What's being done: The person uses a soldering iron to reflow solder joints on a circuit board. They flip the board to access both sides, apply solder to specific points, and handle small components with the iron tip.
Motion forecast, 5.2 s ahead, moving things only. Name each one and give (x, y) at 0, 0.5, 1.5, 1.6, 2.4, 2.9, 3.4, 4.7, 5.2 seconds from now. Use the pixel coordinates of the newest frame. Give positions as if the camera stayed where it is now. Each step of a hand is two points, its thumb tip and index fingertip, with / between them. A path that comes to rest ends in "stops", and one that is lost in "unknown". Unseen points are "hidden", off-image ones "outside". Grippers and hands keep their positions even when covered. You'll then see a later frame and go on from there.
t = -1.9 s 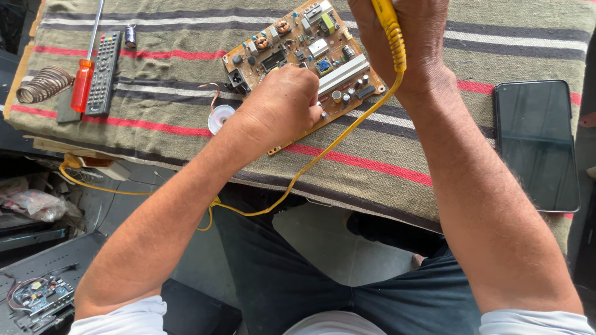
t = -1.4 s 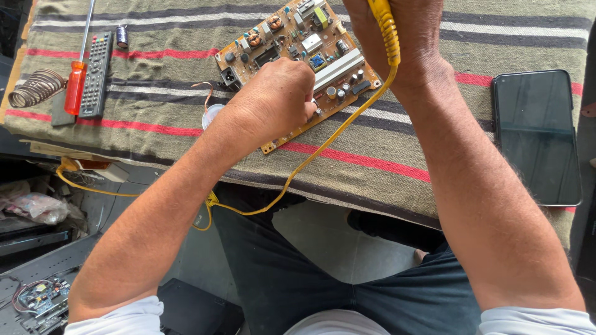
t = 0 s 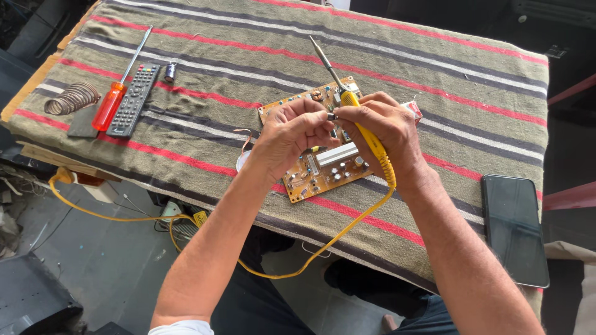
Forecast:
yellow soldering iron: (351, 101) (353, 100) (349, 99) (347, 98) (354, 89) (365, 79) (367, 84) (377, 107) (373, 106)
tiny black capacitor: (331, 116) (334, 115) (327, 113) (325, 114) (332, 147) hidden hidden hidden hidden
left hand: (322, 112)/(325, 111) (324, 119)/(328, 109) (319, 117)/(323, 106) (318, 118)/(321, 106) (330, 152)/(336, 141) (333, 166)/(334, 164) (334, 171)/(332, 172) (328, 166)/(341, 171) (328, 170)/(341, 174)
right hand: (338, 121)/(337, 112) (339, 120)/(338, 109) (336, 120)/(335, 111) (335, 121)/(335, 112) (346, 108)/(344, 104) (357, 100)/(354, 98) (361, 96)/(357, 96) stops

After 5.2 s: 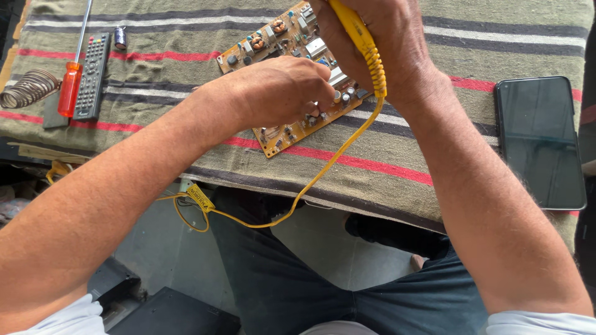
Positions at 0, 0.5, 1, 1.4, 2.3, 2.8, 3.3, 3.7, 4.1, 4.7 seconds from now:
yellow soldering iron: (343, 11) (342, 8) (345, 5) (345, 6) outside outside outside outside outside outside
green and brown circuit board: (294, 79) (294, 79) (294, 79) (294, 79) (301, 70) (287, 33) outside (298, 40) (298, 48) (300, 50)
left hand: (312, 111)/(329, 113) (315, 120)/(323, 111) (314, 141)/(316, 106) (315, 140)/(316, 113) (320, 139)/(321, 99) (303, 93)/(296, 53) (208, 32)/(210, 3) (220, 65)/(236, 55) (222, 67)/(245, 65) (229, 69)/(243, 72)
right hand: (319, 1)/(320, 9) (324, 2)/(319, 8) (327, 2)/(321, 4) (330, 3)/(321, 4) outside outside outside (342, 4)/outside (340, 18)/outside (344, 19)/outside

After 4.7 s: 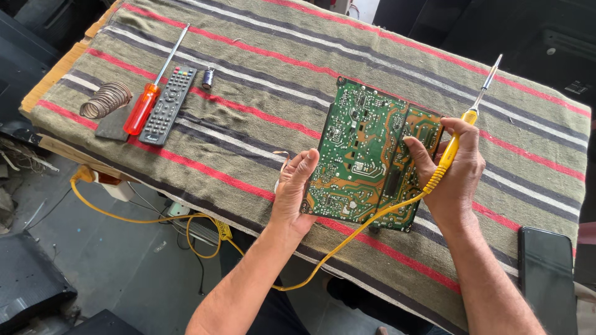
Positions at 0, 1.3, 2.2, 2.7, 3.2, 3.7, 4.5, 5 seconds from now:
yellow soldering iron: (468, 121) (433, 201) (398, 238) (392, 237) (386, 241) (414, 234) (431, 213) (435, 212)
left hand: (314, 155)/(319, 156) (316, 151)/(324, 152) (316, 150)/(326, 151) (317, 150)/(327, 152) (317, 150)/(326, 154) (318, 151)/(326, 153) (320, 150)/(327, 151) (322, 151)/(331, 152)
right hand: (407, 140)/(443, 125) (463, 207)/(433, 191) (396, 247)/(390, 244) (391, 250)/(382, 244) (381, 258)/(374, 249) (413, 246)/(415, 232) (460, 224)/(437, 203) (464, 220)/(437, 202)

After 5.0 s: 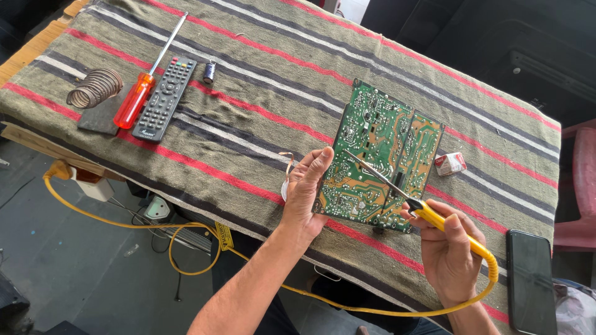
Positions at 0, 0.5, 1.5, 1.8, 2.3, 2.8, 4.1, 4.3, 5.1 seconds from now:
yellow soldering iron: (429, 214) (426, 213) (558, 225) (558, 226) (556, 232) (553, 227) (531, 213) stops
green and brown circuit board: (380, 158) (377, 160) (383, 148) (379, 133) (367, 135) (375, 133) (379, 132) stops
left hand: (327, 152)/(332, 154) (323, 154)/(326, 153) (340, 123)/(344, 125) (339, 97)/(344, 99) (330, 101)/(330, 103) (334, 100)/(339, 102) (338, 101)/(344, 105) stops
right hand: (457, 222)/(431, 204) (453, 219)/(430, 205) outside/(574, 225) outside/(575, 226) outside/(568, 231) outside/(566, 226) (568, 221)/(543, 216) (568, 221)/(543, 215) (570, 223)/(550, 218)

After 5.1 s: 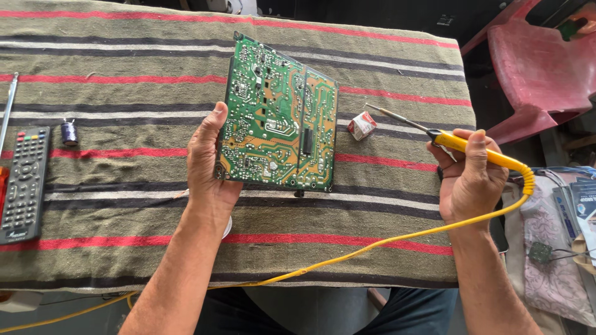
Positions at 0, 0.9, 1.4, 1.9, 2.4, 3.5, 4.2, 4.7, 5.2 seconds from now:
yellow soldering iron: (450, 141) (368, 144) (361, 147) (358, 151) (361, 151) (367, 139) (374, 138) (473, 149) (448, 145)
green and brown circuit board: (278, 119) (286, 113) (287, 113) (286, 112) (287, 111) (291, 109) (295, 110) (288, 116) (288, 117)
left hand: (219, 109)/(229, 109) (229, 111)/(241, 115) (229, 111)/(241, 114) (229, 111)/(242, 113) (230, 112)/(243, 113) (233, 113)/(245, 114) (236, 115)/(248, 114) (227, 114)/(246, 115) (225, 112)/(246, 114)
right hand: (483, 137)/(467, 139) (399, 150)/(378, 138) (390, 153)/(369, 138) (382, 156)/(362, 145) (383, 155)/(363, 144) (386, 138)/(366, 131) (394, 136)/(374, 131) (498, 155)/(483, 152) (469, 142)/(454, 141)

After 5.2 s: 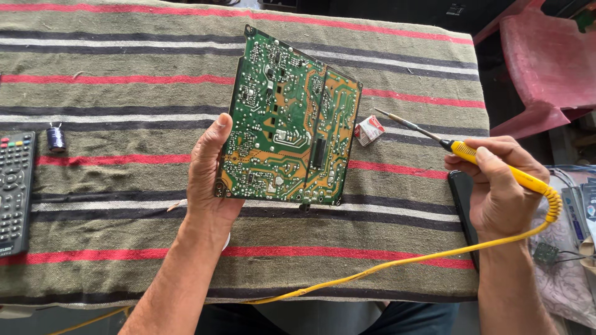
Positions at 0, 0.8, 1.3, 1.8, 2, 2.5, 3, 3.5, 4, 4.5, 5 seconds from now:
yellow soldering iron: (464, 152) (461, 150) (470, 157) (376, 153) (373, 152) (374, 149) (370, 157) (361, 173) (341, 194) (335, 201) (332, 203)
right hand: (487, 150)/(470, 148) (483, 147)/(466, 145) (492, 164)/(474, 157) (402, 156)/(380, 147) (399, 156)/(378, 147) (397, 151)/(375, 142) (393, 160)/(375, 150) (374, 182)/(368, 166) (347, 204)/(341, 196) (338, 222)/(331, 213) (338, 223)/(327, 212)

